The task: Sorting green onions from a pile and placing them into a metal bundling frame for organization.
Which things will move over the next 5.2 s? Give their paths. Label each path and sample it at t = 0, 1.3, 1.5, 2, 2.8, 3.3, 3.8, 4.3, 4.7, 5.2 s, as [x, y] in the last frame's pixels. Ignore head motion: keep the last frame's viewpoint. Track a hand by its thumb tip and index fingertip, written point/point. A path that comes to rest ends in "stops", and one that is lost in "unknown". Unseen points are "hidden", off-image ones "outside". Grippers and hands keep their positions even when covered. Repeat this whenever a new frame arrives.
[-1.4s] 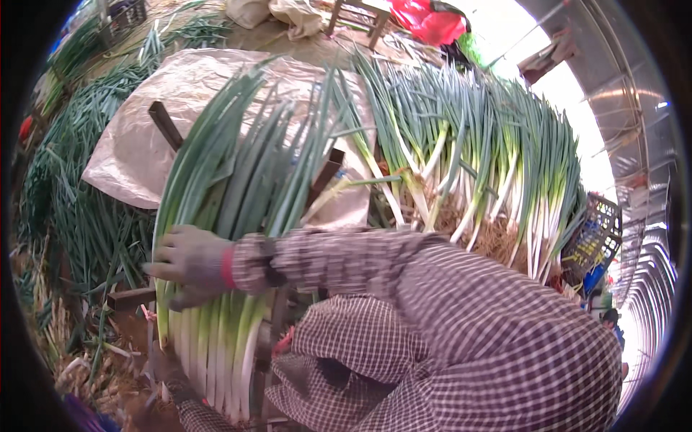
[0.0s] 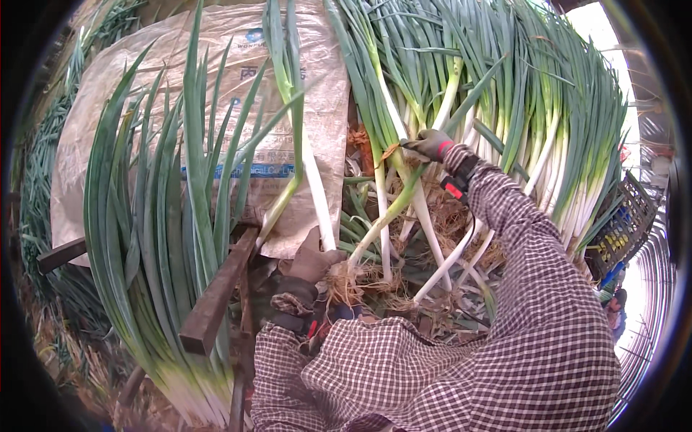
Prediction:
bunch of green onions: [306, 151] [326, 182] [329, 167] [337, 165] [313, 169] [310, 148] [316, 150] [334, 163] [333, 168] [318, 178]
left hand: [349, 251]/[340, 235] [350, 247]/[352, 237] [357, 249]/[359, 239] [386, 226]/[387, 220] [349, 232]/[351, 224] [353, 240]/[358, 232] [365, 236]/[372, 226] [363, 238]/[375, 233] [357, 242]/[379, 235] [354, 242]/[371, 234]
right hand: [408, 149]/[419, 143] [494, 265]/[503, 260] [419, 187]/[435, 172] [401, 159]/[399, 149] [462, 197]/[460, 198] [431, 150]/[437, 147] [379, 105]/[388, 104] [393, 240]/[393, 207] [387, 171]/[401, 171] [475, 93]/[467, 94]

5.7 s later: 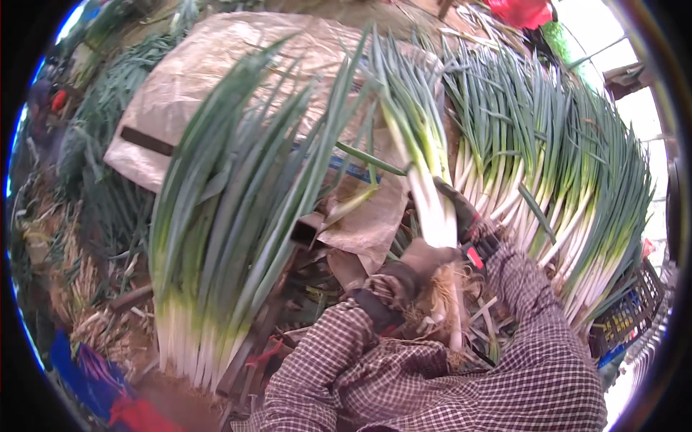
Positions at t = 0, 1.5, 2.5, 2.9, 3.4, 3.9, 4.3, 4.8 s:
bunch of green onions: [424, 167] [206, 259] [193, 279] [203, 274] [209, 274] [214, 262] [208, 279] [214, 273]
left hand: [459, 256]/[452, 251] [184, 349]/[174, 337] [225, 359]/[208, 354] [218, 356]/[207, 352] [220, 359]/[204, 355] [230, 342]/[212, 335] [209, 335]/[196, 331] [228, 339]/[215, 336]
right hand: [439, 186]/[419, 192] [251, 284]/[225, 277] [210, 301]/[182, 294] [224, 287]/[208, 289] [184, 268]/[168, 264] [242, 274]/[216, 254] [219, 297]/[189, 289] [221, 273]/[200, 275]

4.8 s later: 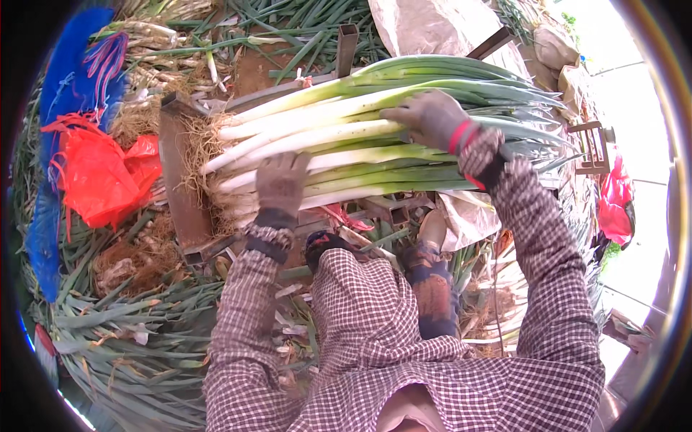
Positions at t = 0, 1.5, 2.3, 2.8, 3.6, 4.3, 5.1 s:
bunch of green onions: [368, 124] [518, 146] stops
bunch of green onions: hidden [508, 257] [503, 262] [501, 255] [500, 242] [509, 223] [515, 243]
left hand: [308, 173]/[303, 159] [487, 269]/[492, 251] [483, 285]/[474, 266] [491, 280]/[484, 279] [497, 248]/[485, 260] [503, 229]/[488, 234] [505, 250]/[492, 264]
right hand: [408, 135]/[390, 114] [506, 264]/[500, 279] [498, 273]/[499, 283] [480, 275]/[484, 271] [477, 287]/[478, 287] [444, 318]/[442, 315] [511, 312]/[515, 315]

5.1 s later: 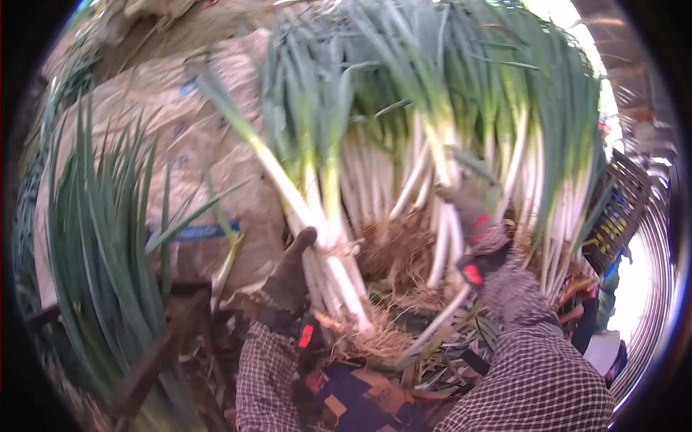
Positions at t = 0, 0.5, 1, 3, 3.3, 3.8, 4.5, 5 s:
bunch of green onions: [308, 184] [321, 181] [348, 241] [142, 402] [139, 395] [132, 389] [146, 415] [146, 422]
left hand: [307, 232]/[334, 236] [361, 253]/[357, 244] outside/[275, 298] outside outside outside outside outside
right hand: [435, 195]/[445, 175] [349, 198]/[332, 214] [477, 318]/[258, 282] [125, 344]/[95, 359] [160, 344]/[100, 350] [148, 341]/[95, 346] [139, 402]/[118, 401] [151, 413]/[129, 405]

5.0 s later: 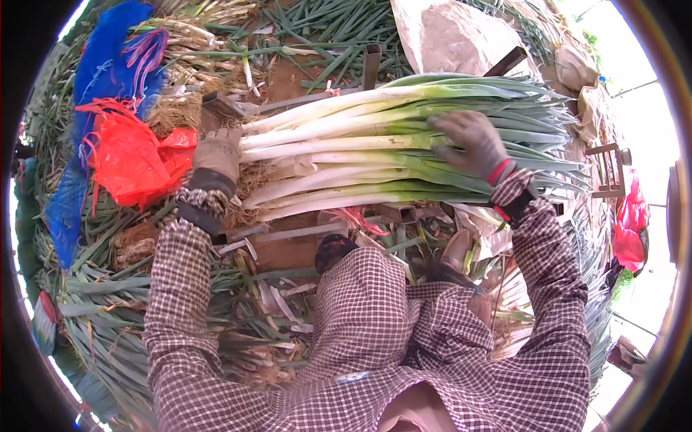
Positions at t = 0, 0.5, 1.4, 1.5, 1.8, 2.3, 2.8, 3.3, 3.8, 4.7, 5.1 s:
bunch of green onions: [400, 124] [385, 131] [395, 131] [400, 131] [390, 131] [394, 127] [397, 125] [390, 119] [396, 123] [406, 124] [401, 139]
left hand: [235, 152]/[239, 136] [341, 239]/[340, 231] [313, 214]/[305, 194] [316, 209]/[309, 190] [300, 196]/[294, 180] [338, 182]/[338, 163] [305, 201]/[305, 181] [313, 110]/[303, 95] [318, 146]/[298, 142] [329, 111]/[318, 89] [351, 134]/[343, 118]
right hand: [440, 151]/[436, 123] [431, 188]/[403, 159] [418, 190]/[407, 167] [415, 181]/[403, 159] [425, 130]/[402, 113] [422, 172]/[413, 150] [423, 179]/[414, 164] [377, 152]/[363, 98] [387, 159]/[375, 113] [375, 174]/[373, 122] [405, 122]/[409, 96]

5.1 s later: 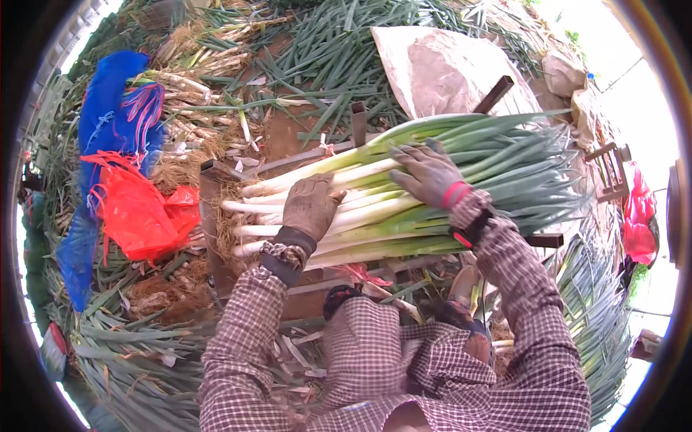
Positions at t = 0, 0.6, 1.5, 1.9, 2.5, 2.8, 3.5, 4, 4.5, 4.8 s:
bunch of green onions: [395, 184] [470, 155] stops
thin green onion: hidden hidden [525, 341] [525, 341] [518, 347] [532, 325] hidden hidden hidden hidden
left hand: [343, 188]/[334, 172] [313, 192]/[310, 179] [426, 265]/[434, 250] [471, 303]/[481, 295] [465, 350]/[472, 339] [461, 350]/[465, 352] [492, 316]/[488, 307] [497, 328]/[490, 311] [507, 313]/[502, 314] [510, 324]/[504, 316]
right hand: [394, 170]/[396, 142] [362, 179]/[371, 154] [503, 319]/[504, 317] [520, 366]/[511, 371] [505, 345]/[505, 346] [553, 312]/[554, 308] [511, 317]/[520, 332] [507, 316]/[508, 322] [533, 315]/[519, 309] [510, 316]/[499, 313]

